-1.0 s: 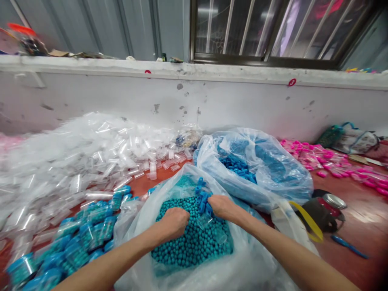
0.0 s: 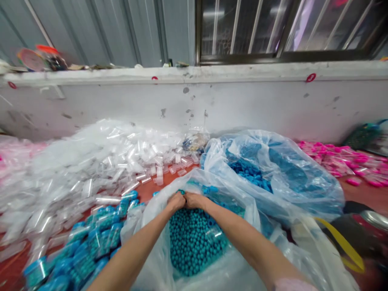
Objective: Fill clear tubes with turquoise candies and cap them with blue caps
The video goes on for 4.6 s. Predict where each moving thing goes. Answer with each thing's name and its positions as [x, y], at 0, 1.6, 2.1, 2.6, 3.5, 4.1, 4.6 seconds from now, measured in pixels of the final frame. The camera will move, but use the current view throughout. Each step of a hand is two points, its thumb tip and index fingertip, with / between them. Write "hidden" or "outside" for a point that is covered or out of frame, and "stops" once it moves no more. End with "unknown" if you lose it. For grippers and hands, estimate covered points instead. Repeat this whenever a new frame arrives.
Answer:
clear plastic bag of turquoise candies: [195, 238] [195, 238] [195, 238] [195, 238] [186, 217] [184, 208] [184, 208]
handful of clear tubes: hidden hidden [157, 176] [155, 179] [189, 206] hidden hidden
left hand: [190, 201]/[187, 197] [155, 196]/[160, 195] [137, 215]/[141, 217] unknown
right hand: [179, 200]/[181, 199] [164, 176]/[161, 177] [168, 183]/[167, 182] [157, 177]/[157, 180] [183, 214]/[183, 211] [177, 164]/[181, 164] [167, 170]/[166, 168]

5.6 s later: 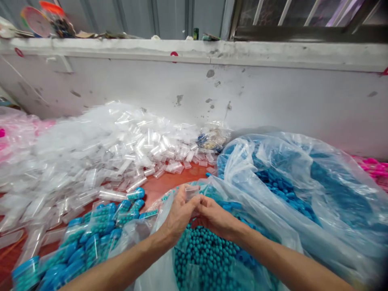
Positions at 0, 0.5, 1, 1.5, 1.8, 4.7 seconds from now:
handful of clear tubes: [193, 198] [202, 247] hidden hidden hidden hidden
left hand: [200, 193]/[197, 190] [201, 236]/[198, 234] [183, 254]/[186, 244] [171, 230]/[183, 210] [170, 225]/[185, 206] [188, 200]/[180, 191]
right hand: [194, 201]/[190, 210] outside [203, 221]/[202, 226] [196, 237]/[191, 239] [198, 214]/[189, 204] [203, 197]/[201, 188]

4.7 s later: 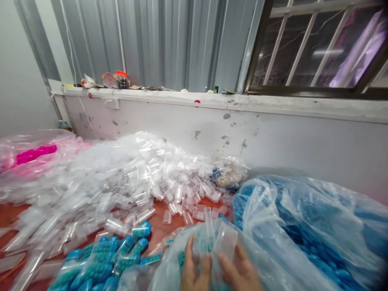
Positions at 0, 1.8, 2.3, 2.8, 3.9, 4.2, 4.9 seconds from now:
handful of clear tubes: [217, 238] [218, 270] outside stops
left hand: [204, 250]/[193, 233] [194, 283]/[202, 260] outside outside outside outside outside
right hand: [222, 250]/[219, 234] outside/[205, 288] outside outside outside outside outside

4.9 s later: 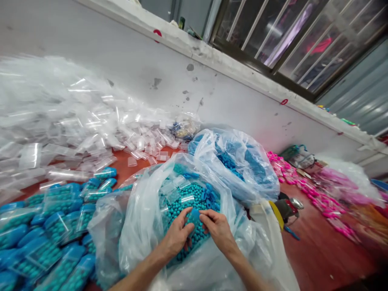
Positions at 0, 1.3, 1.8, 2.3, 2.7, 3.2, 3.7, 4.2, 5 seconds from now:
clear plastic tube: [190, 225] [215, 237] [190, 257] hidden hidden hidden hidden hidden hidden
blue cap: [195, 215] [217, 226] [191, 247] hidden hidden hidden hidden hidden hidden
blue cap: hidden hidden hidden hidden hidden hidden hidden [208, 201] [204, 217]
left hand: [195, 222]/[192, 209] [229, 238]/[212, 214] [200, 252]/[196, 239] [149, 245]/[157, 230] [198, 236]/[201, 222] [201, 233]/[197, 228] [199, 233]/[198, 230] [208, 222]/[201, 218] [206, 220]/[200, 214]
right hand: [200, 214]/[195, 213] [218, 279]/[214, 217] [179, 287]/[192, 235] [214, 231]/[211, 230] [204, 229]/[201, 229] [198, 244]/[195, 249] [208, 206]/[205, 204] [207, 208]/[204, 209] [209, 220]/[203, 227]

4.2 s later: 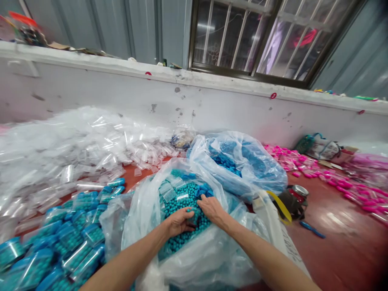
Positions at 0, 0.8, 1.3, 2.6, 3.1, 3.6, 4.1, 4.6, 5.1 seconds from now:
clear plastic tube: [192, 217] [187, 215] [183, 217] hidden hidden hidden hidden hidden hidden
blue cap: [202, 197] [192, 207] [185, 212] hidden hidden hidden hidden hidden hidden
clear plastic tube: hidden [181, 198] [181, 198] [181, 198] [182, 196] [188, 212] [188, 208] [188, 217] [187, 211]
blue cap: hidden hidden hidden hidden hidden hidden [194, 200] [198, 208] [192, 204]
left hand: [197, 213]/[194, 212] [192, 208]/[191, 208] [189, 215]/[187, 210] unknown
right hand: [201, 203]/[199, 206] [196, 209]/[192, 216] [193, 211]/[190, 201] [198, 193]/[193, 192] [202, 201]/[200, 202] [200, 207]/[195, 207] [198, 202]/[193, 198] [198, 209]/[195, 209] [195, 206]/[191, 203]

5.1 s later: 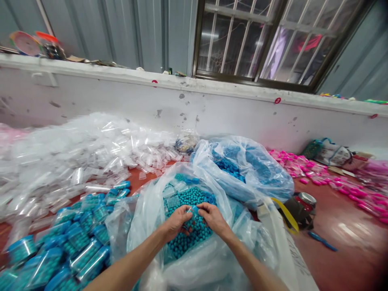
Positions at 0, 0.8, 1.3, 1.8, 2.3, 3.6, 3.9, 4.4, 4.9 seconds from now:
clear plastic tube: [190, 216] [187, 226] [184, 230] [183, 226] [183, 238] hidden hidden hidden hidden
blue cap: [195, 209] [191, 218] [188, 221] [188, 219] [184, 229] hidden hidden hidden hidden
clear plastic tube: hidden hidden hidden hidden hidden [175, 225] [179, 219] [189, 232] [197, 221]
left hand: [196, 213]/[194, 212] [193, 220]/[192, 212] [189, 225]/[190, 217] [190, 224]/[189, 210] [190, 230]/[191, 224] [170, 225]/[176, 223] [173, 222]/[175, 220] [190, 239]/[187, 243] [201, 220]/[202, 219]
right hand: [199, 211]/[194, 208] [193, 217]/[188, 218] [194, 223]/[191, 220] [183, 240]/[188, 204] [179, 252]/[183, 211] [178, 227]/[178, 228] [184, 217]/[180, 222] [210, 214]/[206, 214] [210, 209]/[204, 201]

